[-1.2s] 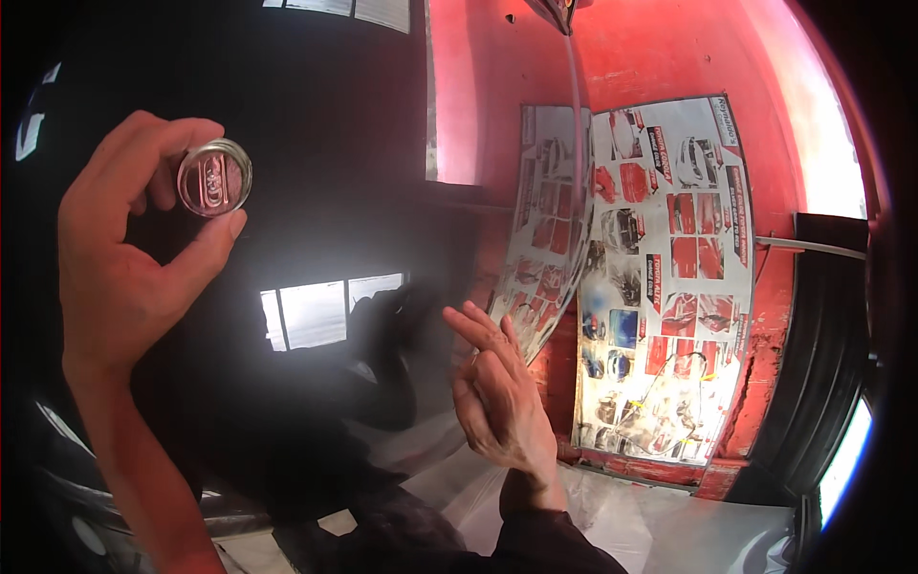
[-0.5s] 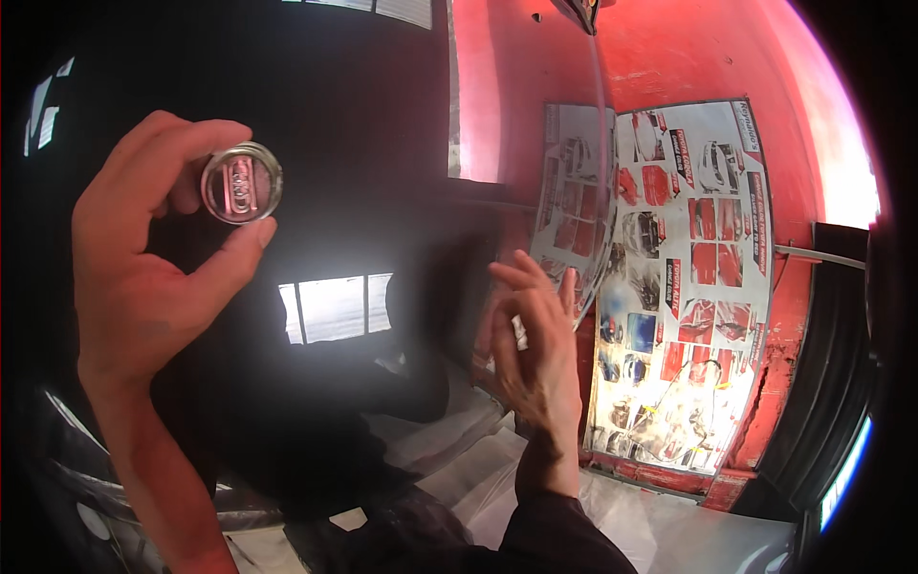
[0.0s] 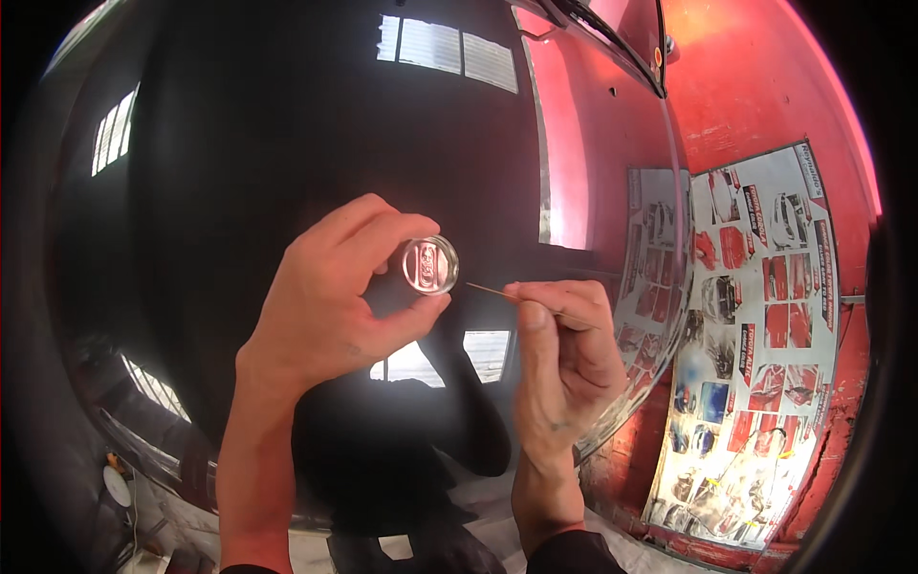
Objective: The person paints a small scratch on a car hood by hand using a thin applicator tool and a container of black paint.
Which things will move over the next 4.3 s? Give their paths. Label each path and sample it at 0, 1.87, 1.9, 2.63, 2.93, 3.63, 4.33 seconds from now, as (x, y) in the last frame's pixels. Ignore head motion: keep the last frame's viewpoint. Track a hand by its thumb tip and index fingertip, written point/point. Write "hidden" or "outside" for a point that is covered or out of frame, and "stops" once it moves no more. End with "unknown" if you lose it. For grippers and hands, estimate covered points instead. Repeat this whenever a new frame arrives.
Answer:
small round metal paint container: (429, 264) (422, 241) (422, 241) (419, 241) (420, 243) (420, 243) (401, 250)
thin wooden applicator stick: (499, 293) (581, 307) (582, 307) (578, 306) (579, 306) (579, 305) (569, 313)
left hand: (422, 299)/(434, 232) (394, 272)/(419, 207) (394, 273)/(417, 208) (393, 277)/(417, 210) (395, 276)/(419, 210) (398, 276)/(423, 209) (395, 283)/(403, 222)
right hand: (518, 308)/(531, 293) (605, 315)/(594, 313) (605, 315)/(593, 314) (603, 313)/(591, 314) (602, 312)/(591, 316) (604, 312)/(591, 313) (591, 322)/(580, 322)

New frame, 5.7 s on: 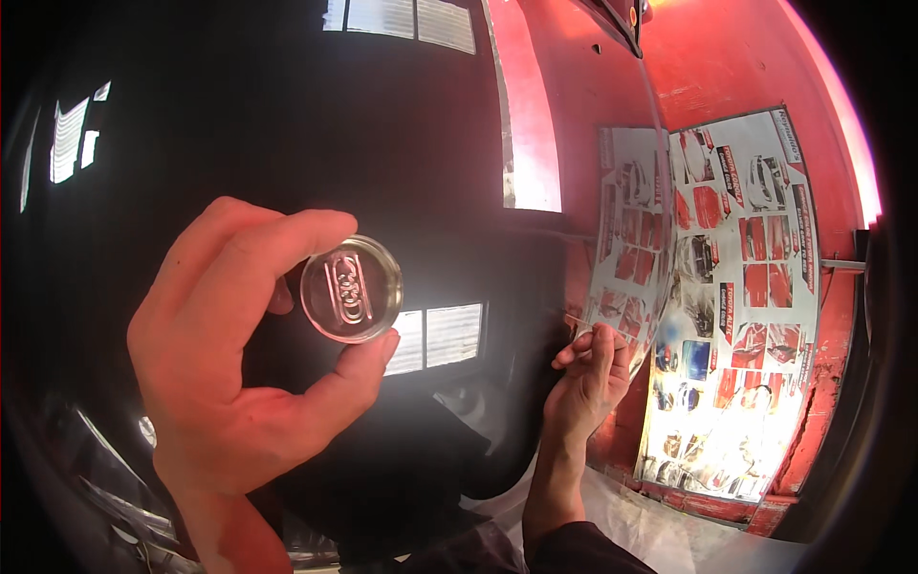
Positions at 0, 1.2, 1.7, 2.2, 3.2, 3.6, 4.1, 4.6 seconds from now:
small round metal paint container: (351, 288) (329, 300) (332, 308) stops
thin wooden applicator stick: (581, 321) (576, 324) (571, 60) stops
left hand: (341, 341)/(331, 234) (333, 338)/(322, 251) (343, 342)/(321, 259) (331, 350)/(308, 255) (335, 349)/(316, 258) (337, 346)/(318, 257) unknown
right hand: (612, 332)/(597, 331) (605, 325)/(595, 329) (593, 60)/(580, 66) (557, 51)/(553, 57) stops

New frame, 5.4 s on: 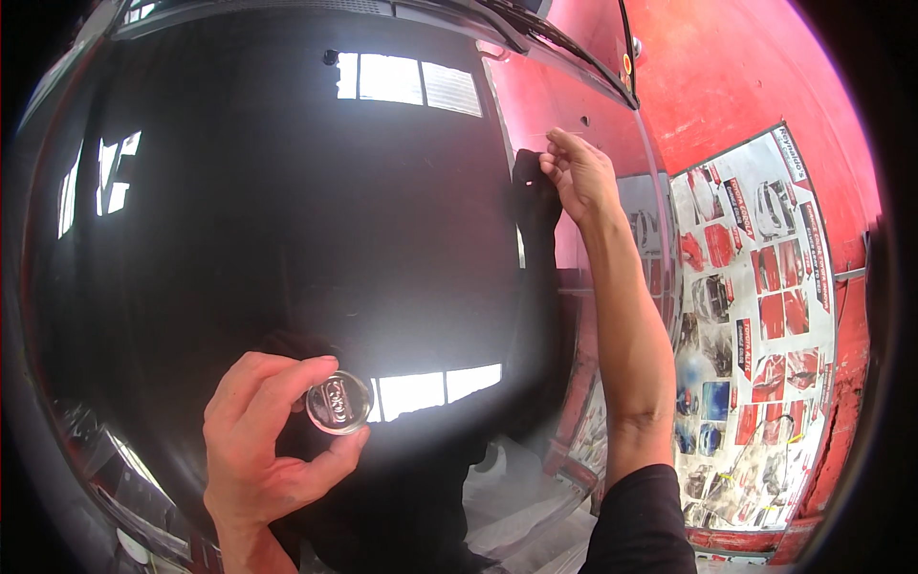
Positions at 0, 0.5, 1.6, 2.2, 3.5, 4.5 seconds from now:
small round metal paint container: (339, 402) (341, 402) (342, 401) (312, 393) (317, 392) (320, 394)
thin wooden applicator stick: (533, 221) (483, 345) (406, 410) (495, 257) (491, 110) (492, 109)
left hand: (346, 427)/(327, 369) (345, 427)/(327, 366) (348, 429)/(323, 364) (325, 420)/(301, 358) (330, 415)/(309, 352) (332, 415)/(311, 356)
right hand: (555, 129)/(551, 135) (518, 314)/(514, 324) (429, 415)/(428, 403) (544, 246)/(528, 250) (501, 98)/(500, 103) (502, 98)/(500, 104)

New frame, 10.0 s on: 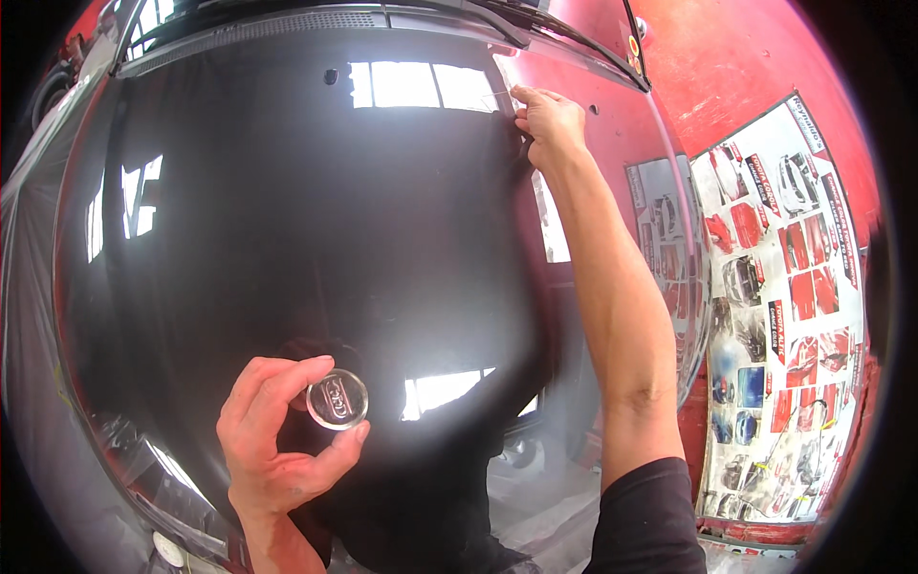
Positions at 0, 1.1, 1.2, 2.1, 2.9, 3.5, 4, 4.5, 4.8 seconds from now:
thin wooden applicator stick: (501, 93) (385, 396) (385, 389) (413, 389) (507, 86) (498, 90) (497, 89) (499, 88) (530, 177)
right hand: (512, 90)/(516, 91) (416, 390)/(396, 379) (416, 391)/(394, 380) (447, 373)/(443, 367) (516, 77)/(517, 84) (506, 79)/(507, 86) (505, 80)/(507, 86) (509, 80)/(510, 86) (531, 74)/(529, 80)

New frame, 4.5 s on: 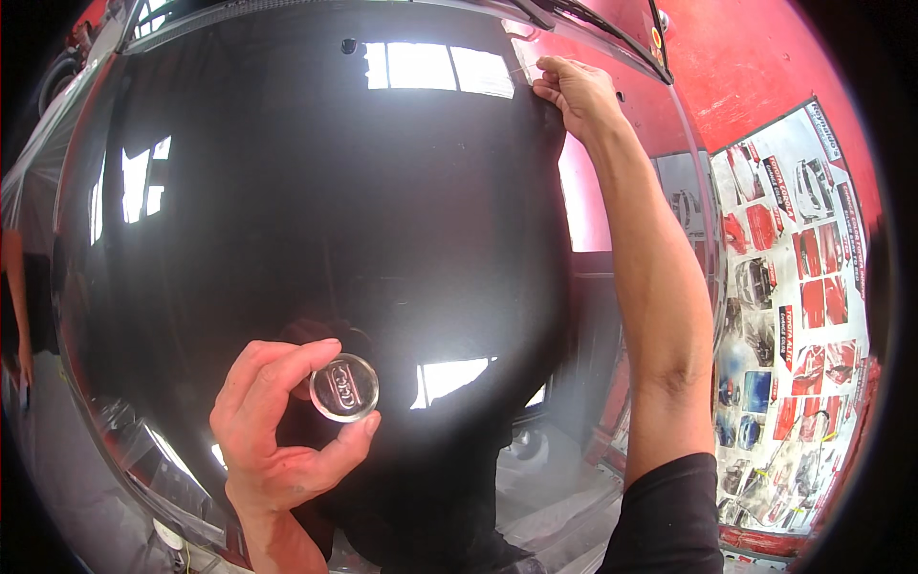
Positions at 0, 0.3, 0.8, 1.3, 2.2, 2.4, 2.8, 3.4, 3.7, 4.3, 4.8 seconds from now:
small round metal paint container: (344, 387) (335, 389) (313, 383) (277, 371) (271, 371) (272, 370) (288, 378) (278, 380) (264, 377) (301, 388) (313, 365)
thin wooden applicator stick: (526, 66) (561, 157) (597, 432) (562, 530) (562, 533) hidden hidden hidden hidden hidden hidden
left hand: (358, 413)/(333, 347) (351, 414)/(323, 350) (328, 406)/(302, 349) (307, 398)/(258, 338) (303, 396)/(251, 334) (302, 395)/(253, 335) (318, 404)/(271, 344) (309, 405)/(259, 345) (297, 401)/(245, 341) (330, 412)/(280, 353) (334, 390)/(296, 329)
right hand: (537, 58)/(537, 64) (561, 52)/(559, 58) (620, 396)/(614, 407) (575, 507)/(567, 518) (571, 510)/(563, 520) (579, 518)/(569, 526) (586, 519)/(574, 528) (581, 508)/(573, 519) (577, 510)/(572, 520) (570, 528)/(563, 536) (560, 554)/(550, 562)

